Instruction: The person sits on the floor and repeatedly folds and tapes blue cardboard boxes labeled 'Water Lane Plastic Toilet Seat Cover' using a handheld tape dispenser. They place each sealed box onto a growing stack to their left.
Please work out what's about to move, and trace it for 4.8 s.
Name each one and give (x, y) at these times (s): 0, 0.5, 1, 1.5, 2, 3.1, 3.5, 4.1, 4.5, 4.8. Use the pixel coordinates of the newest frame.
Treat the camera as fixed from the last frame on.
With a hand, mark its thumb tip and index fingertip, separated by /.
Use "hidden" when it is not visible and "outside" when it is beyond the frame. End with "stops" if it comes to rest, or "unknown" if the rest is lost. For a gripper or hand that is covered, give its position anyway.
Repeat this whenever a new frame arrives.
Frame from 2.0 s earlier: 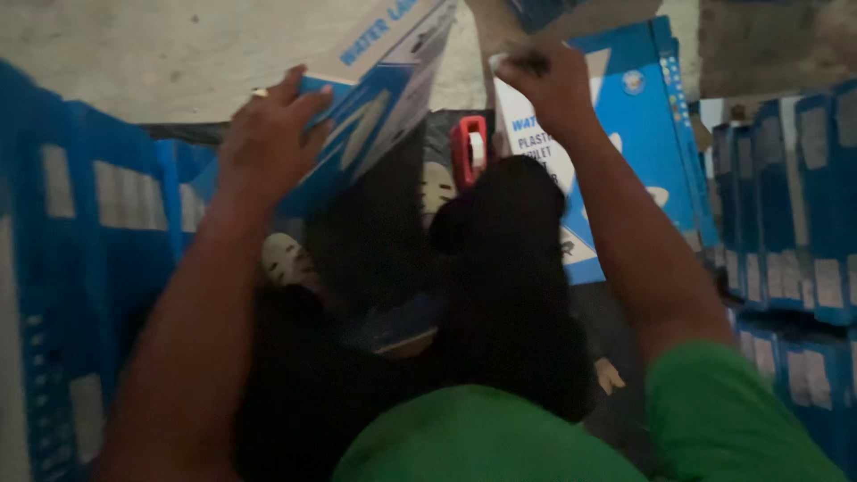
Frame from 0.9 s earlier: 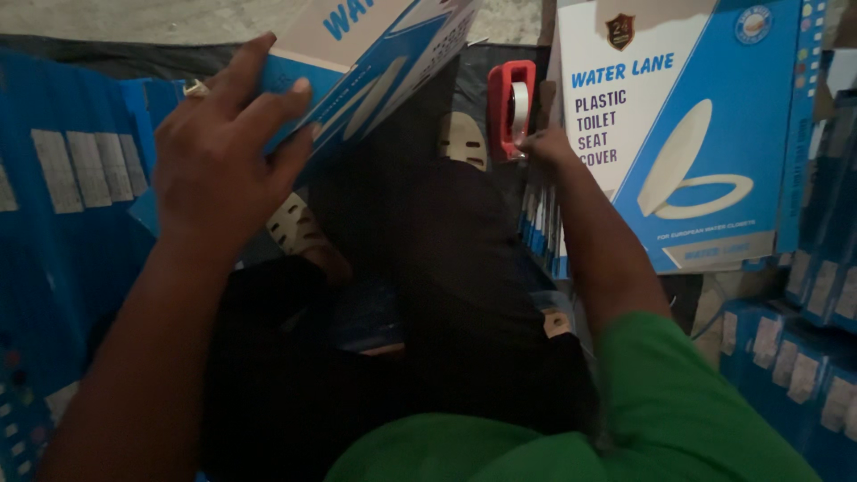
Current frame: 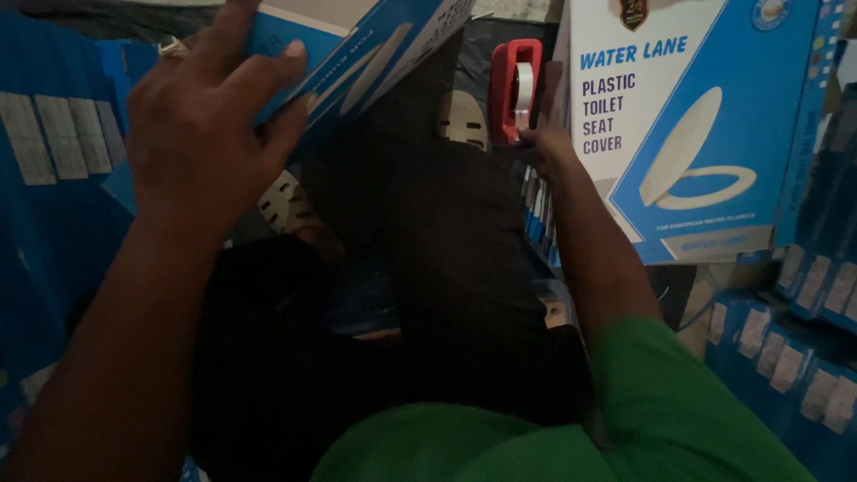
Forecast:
blue and white toilet seat box: (341, 67) (340, 60) (345, 57) (326, 73) (322, 78) (365, 83) (340, 94) (337, 102) (337, 109) (308, 82)
left hand: (302, 93)/(283, 67) (290, 88)/(274, 65) (290, 92)/(272, 61) (317, 126)/(315, 80) (310, 147)/(314, 109) (301, 148)/(337, 74) (308, 150)/(329, 75) (305, 146)/(290, 66) (270, 211)/(230, 115) (262, 179)/(224, 85)
right hand: (530, 133)/(524, 136) (514, 161)/(520, 164) (504, 158)/(504, 164) (570, 97)/(553, 85) (388, 72)/(393, 82) (408, 92)/(441, 89) (384, 108)/outside (349, 76)/outside (393, 27)/outside (351, 135)/(264, 25)

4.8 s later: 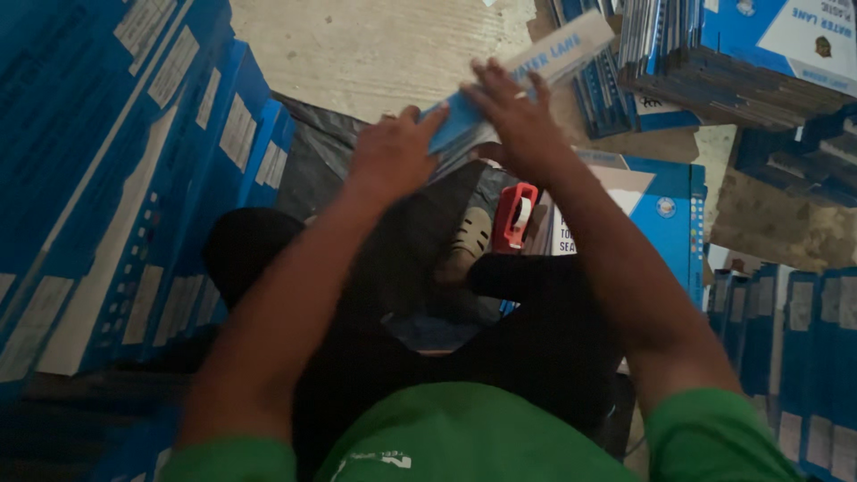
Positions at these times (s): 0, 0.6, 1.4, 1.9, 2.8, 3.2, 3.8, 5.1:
blue and white toilet seat box: (475, 120) (470, 113) (493, 117) (494, 109) (487, 115) (485, 118) (473, 122) (475, 109)
left hand: (434, 161)/(440, 110) (415, 147)/(416, 122) (415, 148)/(416, 127) (415, 145)/(421, 117) (411, 149)/(422, 123) (410, 152)/(422, 126) (406, 149)/(410, 121) (412, 162)/(402, 137)
right hand: (475, 158)/(463, 93) (470, 112)/(457, 86) (532, 242)/(535, 245) (528, 231)/(530, 237) (534, 228)/(541, 230) (532, 239)/(538, 243) (530, 251)/(530, 251) (608, 186)/(598, 188)

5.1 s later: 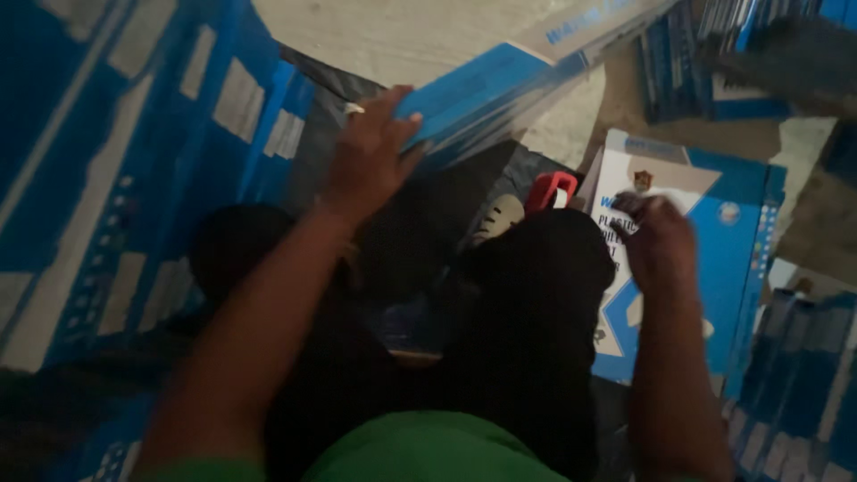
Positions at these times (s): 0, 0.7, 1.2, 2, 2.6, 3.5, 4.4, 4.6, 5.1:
blue and white toilet seat box: (509, 91) (498, 79) (504, 84) (523, 93) (513, 108) (502, 122) (500, 115) (500, 102) (443, 19)
left hand: (425, 147)/(415, 117) (424, 151)/(407, 127) (413, 161)/(435, 103) (418, 164)/(437, 112) (416, 169)/(407, 108) (407, 159)/(437, 113) (435, 125)/(414, 74) (434, 110)/(410, 60) (258, 53)/(222, 27)
right hand: (657, 198)/(645, 198) (446, 122)/(445, 133) (440, 126)/(443, 140) (447, 157)/(487, 135) (438, 134)/(474, 86) (547, 219)/(558, 206) (569, 226)/(575, 216) (578, 222)/(586, 216) (584, 212)/(587, 216)

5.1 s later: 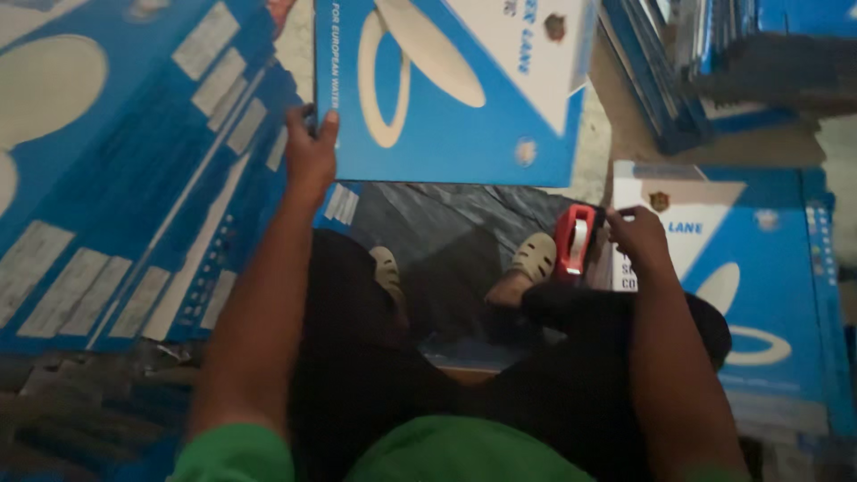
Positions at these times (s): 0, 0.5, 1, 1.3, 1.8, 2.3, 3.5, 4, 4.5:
blue and white toilet seat box: (449, 74) outside (520, 123) (403, 54) outside (39, 31) hidden hidden hidden
blue and white toilet seat box: (730, 281) (730, 281) (730, 281) (730, 281) hidden hidden (728, 277) (763, 293) outside
left hand: (333, 113)/(313, 106) (364, 127)/(312, 70) (366, 200)/(375, 192) (316, 239)/(275, 228) (344, 278)/(333, 270) (343, 268)/(335, 264) unknown
right hand: (608, 211)/(614, 218) (635, 191)/(612, 194) (644, 202)/(623, 182) (563, 104)/(540, 58) outside outside/(156, 28) (686, 362)/(681, 365) (754, 389)/(753, 384) outside

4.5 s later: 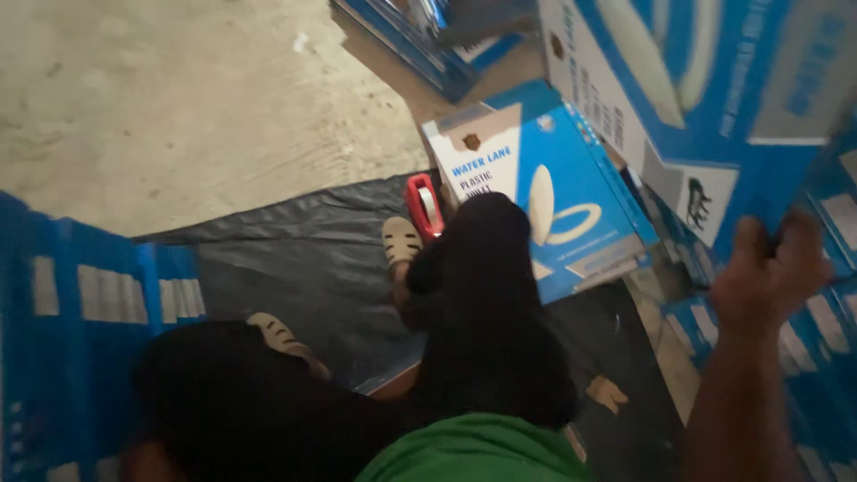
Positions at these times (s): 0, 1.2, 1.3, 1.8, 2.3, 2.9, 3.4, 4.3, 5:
blue and white toilet seat box: (696, 94) (278, 200) (279, 211) (276, 219) (272, 226) (270, 241) (281, 247) (299, 220) (299, 225)
left hand: (160, 429)/(105, 438) (112, 265)/(75, 268) (125, 254)/(72, 268) (101, 251)/(97, 263) (90, 253)/(92, 275) (87, 261)/(95, 276) (128, 264)/(105, 261) (187, 281)/(150, 251) (164, 285)/(134, 259)
right hand: (743, 216)/(741, 221) (371, 116)/(366, 89) (363, 122)/(364, 88) (287, 217)/(255, 157) (279, 244)/(228, 191) (260, 231)/(214, 209) (240, 244)/(223, 223) (212, 230)/(207, 215) (379, 162)/(361, 120)

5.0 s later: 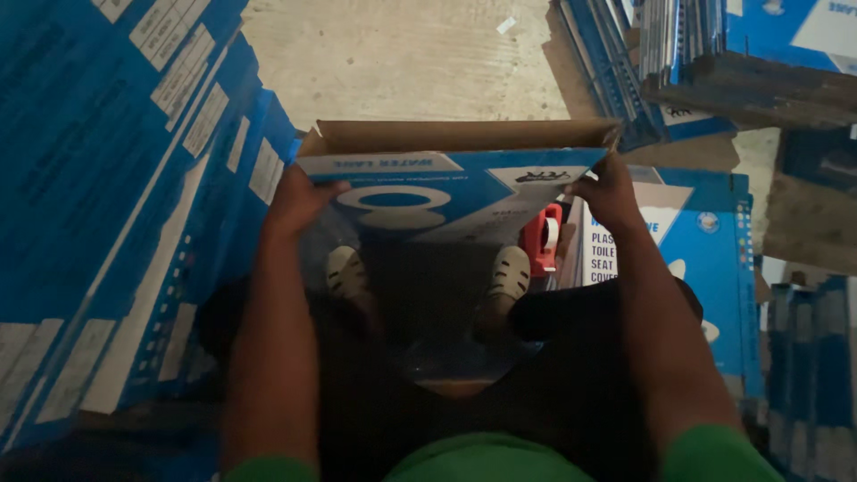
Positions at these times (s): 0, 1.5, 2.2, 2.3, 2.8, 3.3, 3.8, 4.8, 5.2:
left hand: (347, 187)/(334, 151) (343, 170)/(325, 141) (336, 150)/(295, 144) (337, 151)/(296, 143) (431, 199)/(434, 163) (427, 190)/(424, 171) (419, 200)/(383, 139) (515, 210)/(519, 151) (526, 205)/(529, 146)
right hand: (568, 186)/(579, 142) (577, 165)/(578, 155) (564, 156)/(597, 136) (562, 155)/(592, 132) (552, 151)/(578, 103) (492, 174)/(500, 156) (490, 211)/(505, 183) (630, 166)/(617, 127) (602, 160)/(585, 126)

